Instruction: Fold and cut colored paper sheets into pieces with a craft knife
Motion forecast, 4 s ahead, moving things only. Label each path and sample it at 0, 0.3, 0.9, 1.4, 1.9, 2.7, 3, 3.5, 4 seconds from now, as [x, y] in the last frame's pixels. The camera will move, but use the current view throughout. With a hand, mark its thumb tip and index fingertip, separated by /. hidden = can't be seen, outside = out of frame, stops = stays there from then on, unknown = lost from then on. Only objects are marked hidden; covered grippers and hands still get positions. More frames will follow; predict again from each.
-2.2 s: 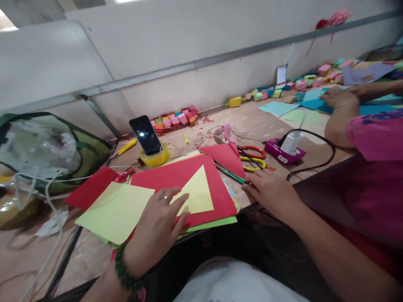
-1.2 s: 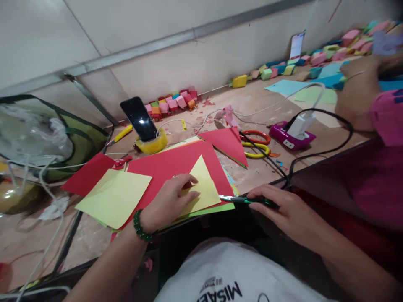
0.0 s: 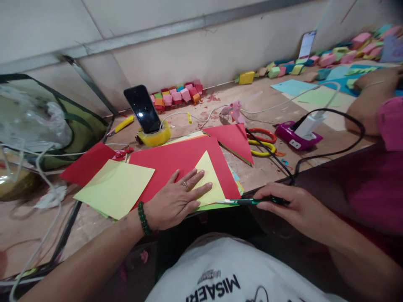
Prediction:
green craft knife: [249, 201] [256, 194] [253, 200] [247, 202] [240, 204] [233, 205] [230, 205] [235, 200] [234, 202]
left hand: [198, 203]/[212, 186] [210, 194]/[219, 178] [194, 202]/[207, 186] stops
right hand: [256, 201]/[255, 202] [260, 197]/[258, 195] [257, 203]/[254, 201] [251, 204]/[249, 202] [246, 206]/[244, 205] [241, 208]/[238, 206] [238, 208]/[234, 207] [241, 203]/[241, 200] [239, 204]/[238, 203]

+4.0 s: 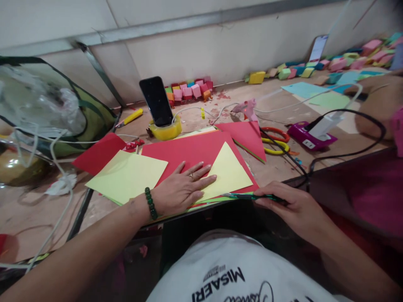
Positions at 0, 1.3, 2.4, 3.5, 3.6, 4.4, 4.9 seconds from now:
green craft knife: [251, 197] [235, 208] [256, 145] [265, 133] [269, 134] [267, 168] [225, 159]
yellow paper triangle: [228, 172] [227, 171] [225, 155] [225, 175] [227, 174] [213, 142] [213, 142]
yellow paper strip: hidden hidden [223, 180] [93, 186] stops
left hand: [203, 192]/[217, 178] [204, 192]/[216, 178] [205, 196]/[205, 178] [203, 174]/[190, 163] [220, 179]/[206, 165] [190, 165]/[181, 149] [135, 193]/[145, 188]
right hand: [257, 199]/[254, 199] [245, 209]/[241, 209] [258, 153]/[251, 146] [262, 147]/[261, 141] [266, 150]/[264, 143] [262, 174]/[254, 173] [238, 159]/[231, 150]

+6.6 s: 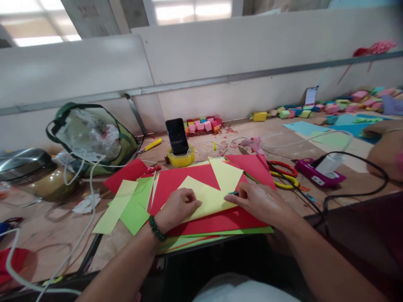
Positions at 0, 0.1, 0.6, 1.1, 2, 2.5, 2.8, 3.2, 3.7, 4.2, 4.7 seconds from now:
large yellow paper sheet: [204, 198] [203, 200] [201, 205] [199, 206] [223, 249] [220, 241] [212, 216] [229, 230] [237, 239] [230, 238] [223, 233]
left hand: [201, 202]/[194, 205] [201, 203]/[194, 207] [201, 207]/[194, 209] [200, 207]/[195, 210] [217, 214]/[215, 213] [220, 207]/[214, 210] [206, 194]/[199, 201] [214, 204]/[200, 211] [220, 205]/[205, 211] [218, 209]/[206, 215] [214, 209]/[210, 214]
right hand: [225, 195]/[244, 202] [225, 196]/[240, 200] [219, 199]/[227, 197] [209, 198]/[217, 197] [222, 219]/[237, 221] [227, 212]/[238, 217] [253, 195]/[239, 178] [246, 197]/[244, 176] [258, 182]/[260, 165] [254, 185]/[258, 167] [255, 187]/[262, 166]

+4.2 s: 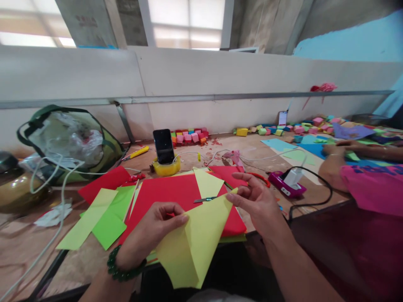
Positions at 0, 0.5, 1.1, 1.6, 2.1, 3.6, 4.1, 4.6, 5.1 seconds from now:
large yellow paper sheet: [195, 239] [198, 237] [195, 246] [189, 250] [188, 247] [167, 219] [169, 219] [159, 205] [169, 215]
left hand: [193, 216]/[184, 223] [192, 216]/[188, 222] [191, 225]/[184, 231] [189, 224]/[183, 231] [185, 222]/[179, 230] [176, 196]/[169, 199] [180, 195]/[193, 192] [198, 211]/[199, 211] [154, 257]/[172, 238]
right hand: [227, 194]/[232, 178] [228, 195]/[235, 176] [229, 196]/[234, 180] [241, 182]/[240, 177] [228, 200]/[234, 184] [209, 189]/[211, 179] [211, 198]/[207, 183] [211, 198]/[210, 179] [210, 197]/[211, 177]

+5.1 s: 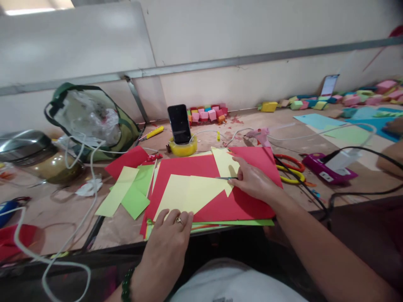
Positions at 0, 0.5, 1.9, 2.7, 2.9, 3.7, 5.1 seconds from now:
large yellow paper sheet: [189, 195] [188, 195] [190, 211] [213, 208] [213, 197] [212, 191] [211, 191]
left hand: [177, 232]/[193, 216] [172, 245]/[189, 223] [165, 221]/[161, 218] [177, 223]/[198, 210] [185, 209]/[193, 213] [191, 195]/[183, 204] [186, 197]/[181, 204]
right hand: [231, 179]/[232, 159] [236, 176]/[237, 156] [204, 200]/[196, 189] [236, 224]/[225, 208] [231, 208]/[229, 211] [230, 193]/[236, 196] [231, 193]/[228, 182]

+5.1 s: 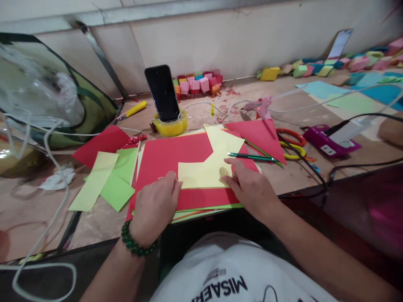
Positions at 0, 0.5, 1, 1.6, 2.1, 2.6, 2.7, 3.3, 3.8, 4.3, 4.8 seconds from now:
green craft knife: [252, 157] [252, 157] [252, 157] [252, 157] [252, 157] [252, 157] [250, 156] [281, 160] [271, 185] [278, 188] [286, 193]
large yellow paper sheet: [205, 174] [203, 171] [203, 172] [207, 174] [207, 174] [207, 176] [208, 175] [213, 185] [223, 188] [226, 188] [229, 186]
left hand: [177, 182]/[172, 190] [189, 193]/[201, 183] [190, 195]/[201, 183] [169, 202]/[182, 190] [169, 206]/[182, 191] [171, 206]/[182, 195] [181, 197]/[186, 194] [216, 175]/[205, 178] [221, 177]/[211, 182] [220, 177]/[212, 183] [222, 185]/[225, 158]
right hand: [227, 175]/[224, 163] [219, 182]/[213, 180] [220, 193]/[215, 196] [254, 186]/[243, 194] [257, 189]/[240, 190] [253, 183]/[242, 190] [267, 166]/[257, 159] [315, 172]/[301, 170] [292, 196]/[288, 199] [298, 197]/[284, 195] [311, 193]/[306, 202]

